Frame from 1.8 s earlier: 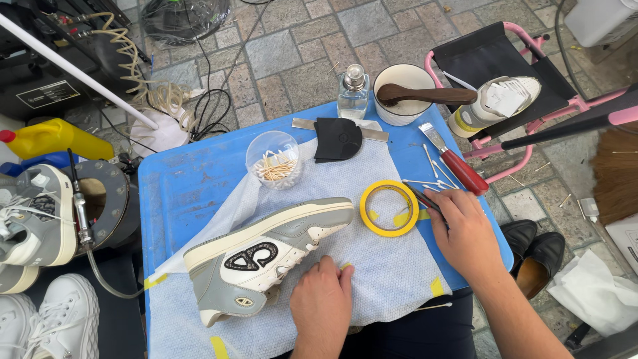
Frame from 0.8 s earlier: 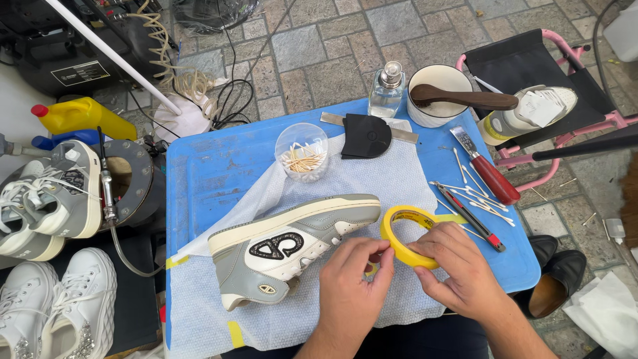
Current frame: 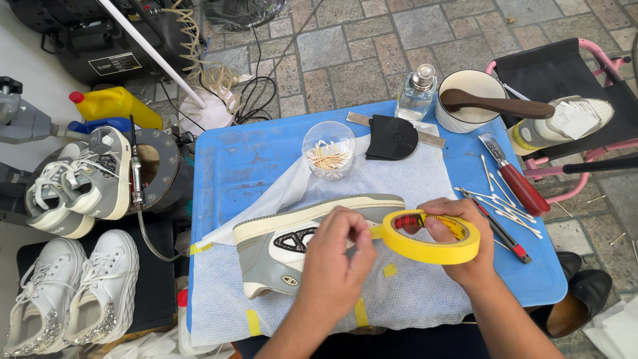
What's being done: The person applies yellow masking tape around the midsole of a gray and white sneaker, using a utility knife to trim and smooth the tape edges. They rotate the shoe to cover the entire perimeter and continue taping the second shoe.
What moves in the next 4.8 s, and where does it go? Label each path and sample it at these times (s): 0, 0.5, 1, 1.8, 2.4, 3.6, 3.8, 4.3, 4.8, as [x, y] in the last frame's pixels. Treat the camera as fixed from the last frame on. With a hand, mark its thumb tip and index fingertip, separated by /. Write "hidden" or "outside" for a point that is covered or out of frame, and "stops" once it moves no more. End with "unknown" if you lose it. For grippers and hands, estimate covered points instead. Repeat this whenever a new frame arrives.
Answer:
gray and white sneaker: [299, 239] [299, 250] [307, 254] stops
yellow masking tape roll: [431, 236] [420, 234] [431, 276] [439, 270] [439, 267] [440, 267] [441, 270] stops
left hand: [370, 239]/[363, 233] [357, 241]/[348, 235] [367, 262]/[357, 260] [366, 264]/[359, 265] [368, 265]/[359, 266] [366, 258]/[359, 247] [368, 258]/[363, 229] [371, 259]/[362, 233] [370, 258]/[361, 235]
right hand: [430, 222]/[432, 213] [431, 212]/[429, 204] [432, 243]/[431, 239] [431, 253]/[432, 248] [440, 247]/[437, 244] [442, 247]/[439, 243] [442, 248]/[439, 244] [447, 248]/[447, 246] [445, 246]/[447, 247]

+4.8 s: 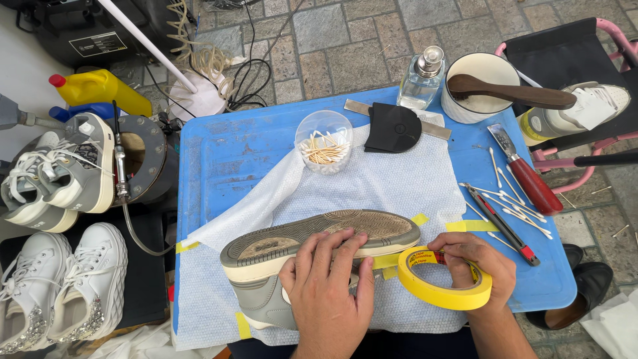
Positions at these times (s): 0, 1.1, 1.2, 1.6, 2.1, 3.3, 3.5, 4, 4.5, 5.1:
gray and white sneaker: [303, 255] [302, 259] [305, 258] [304, 258] [306, 256] [305, 258] [302, 259] [277, 265] [238, 267] [234, 266]
yellow masking tape roll: [445, 277] [447, 264] [447, 270] [445, 276] [447, 272] [449, 266] [447, 263] [427, 263] [380, 279] [380, 280]
left hand: [368, 262]/[358, 238] [377, 257]/[361, 234] [379, 258]/[363, 235] [377, 258]/[362, 235] [379, 258]/[363, 235] [370, 262]/[361, 228] [374, 267]/[358, 223] [334, 284]/[336, 226] [303, 291]/[300, 240] [307, 269]/[296, 240]
right hand: [447, 248]/[449, 248] [431, 252]/[441, 234] [434, 247]/[435, 233] [444, 249]/[442, 242] [450, 250]/[453, 245] [452, 245]/[452, 243] [450, 244]/[451, 241] [412, 243]/[421, 234] [374, 258]/[380, 259] [372, 263]/[383, 262]

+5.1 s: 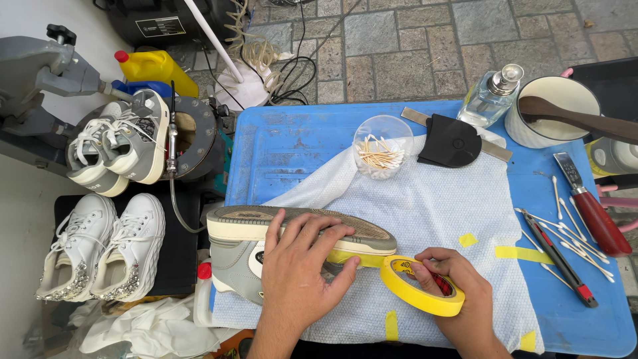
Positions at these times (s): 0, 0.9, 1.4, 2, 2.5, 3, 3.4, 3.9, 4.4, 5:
gray and white sneaker: [284, 249] [283, 250] [289, 248] [291, 246] [291, 248] [295, 256] [377, 301] [412, 338] [410, 349] [411, 348]
yellow masking tape roll: [422, 285] [424, 280] [427, 271] [427, 270] [431, 269] [438, 273] [475, 263] [476, 278] [483, 292] [485, 290]
left hand: [355, 263]/[348, 233] [361, 259]/[343, 229] [380, 256]/[359, 226] [357, 256]/[362, 216] [365, 275]/[365, 226] [374, 277]/[366, 226] [409, 321]/[375, 282] [437, 358]/[395, 300] outside/[407, 281] outside/[406, 282]
right hand: [415, 268]/[427, 268] [418, 265]/[434, 269] [423, 260]/[434, 264] [421, 260]/[429, 261] [426, 256]/[434, 255] [435, 257]/[444, 257] [462, 237]/[476, 212] [460, 244]/[474, 208] [476, 257]/[499, 213] [481, 252]/[502, 211]

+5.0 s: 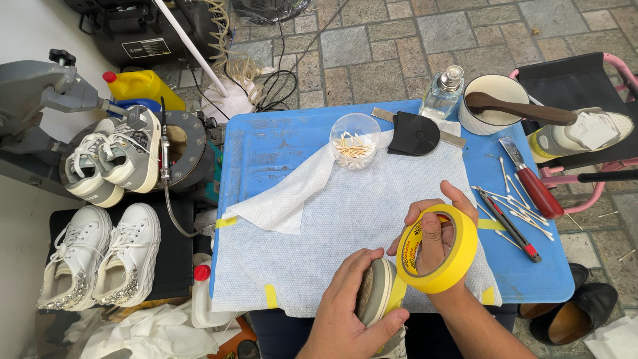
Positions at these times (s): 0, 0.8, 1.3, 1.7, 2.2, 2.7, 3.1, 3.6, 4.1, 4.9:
gray and white sneaker: [381, 304] [376, 307] [373, 311] [351, 321] [333, 334] [338, 336] [337, 336] [338, 334] [329, 330] [227, 263]
yellow masking tape roll: [437, 248] [424, 247] [411, 250] [398, 263] [400, 284] [408, 290] [407, 289] [397, 283] [378, 279] [293, 234]
left hand: [404, 314]/[376, 251] [396, 312]/[376, 254] [385, 310]/[361, 260] [352, 320]/[354, 271] [327, 333]/[351, 286] [332, 340]/[355, 288] [333, 342]/[353, 291] [343, 324]/[349, 295] [340, 341]/[337, 284] [262, 289]/[215, 265]
right hand: [431, 216]/[446, 183] [416, 215]/[428, 184] [404, 221]/[416, 193] [389, 241]/[393, 212] [400, 260]/[396, 263] [407, 265]/[403, 262] [406, 266]/[404, 263] [395, 260]/[393, 260] [371, 266]/[375, 261] [260, 207]/[261, 192]

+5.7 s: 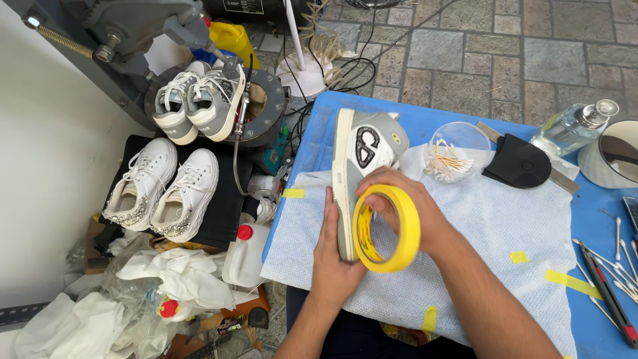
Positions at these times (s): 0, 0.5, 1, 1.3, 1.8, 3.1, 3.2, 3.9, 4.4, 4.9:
gray and white sneaker: [359, 175] [360, 163] stops
yellow masking tape roll: [386, 228] [384, 208] [386, 208] [385, 208] [389, 205] [389, 204] stops
left hand: [379, 251]/[331, 204] [380, 239]/[331, 192] [381, 239]/[336, 190] [386, 246]/[338, 192] [381, 242]/[335, 192] [382, 245]/[344, 196] stops
right hand: [365, 202]/[363, 193] [363, 181]/[359, 177] [362, 180]/[362, 171] [362, 179]/[361, 171] [368, 175]/[364, 169] [367, 180]/[370, 167] [368, 176]/[371, 163] [374, 170]/[375, 159] stops

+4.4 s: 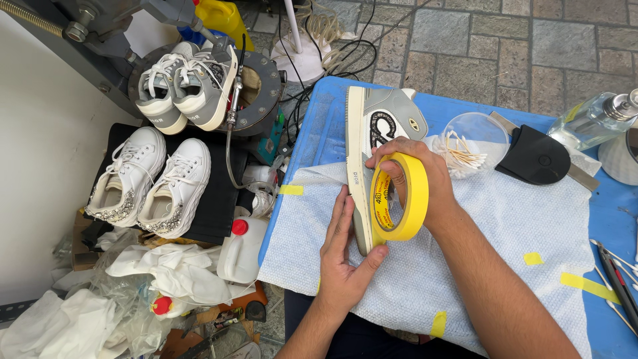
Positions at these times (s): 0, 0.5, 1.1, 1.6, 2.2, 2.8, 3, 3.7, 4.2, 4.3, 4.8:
gray and white sneaker: [373, 160] [372, 159] [368, 157] [364, 164] [435, 194] [575, 228] [573, 224] [587, 224] stops
yellow masking tape roll: [399, 196] [398, 196] [399, 194] [386, 191] [476, 312] [594, 307] [584, 304] [607, 305] [605, 306] [603, 305] [598, 300]
clear plastic cup of cotton swabs: [472, 145] [472, 145] [472, 145] [472, 145] [472, 145] [472, 145] [472, 145] [449, 134] [426, 132] [400, 147] [365, 121]
left hand: [386, 248]/[351, 196] [380, 241]/[350, 197] [374, 238]/[344, 198] [393, 239]/[332, 190] [430, 298]/[368, 236] [524, 328]/[503, 243] [470, 251]/[442, 204] [457, 163]/[426, 118] [424, 166]/[405, 112] [396, 179]/[384, 121] [375, 158]/[328, 91]
right hand: [381, 164]/[385, 148] [383, 163]/[387, 149] [377, 171]/[387, 146] [365, 179]/[367, 157] [441, 261]/[436, 239] [571, 264]/[573, 252] [561, 256]/[568, 245] [578, 256]/[582, 247] [573, 256]/[577, 249] [573, 257]/[576, 248] [573, 255]/[576, 243]

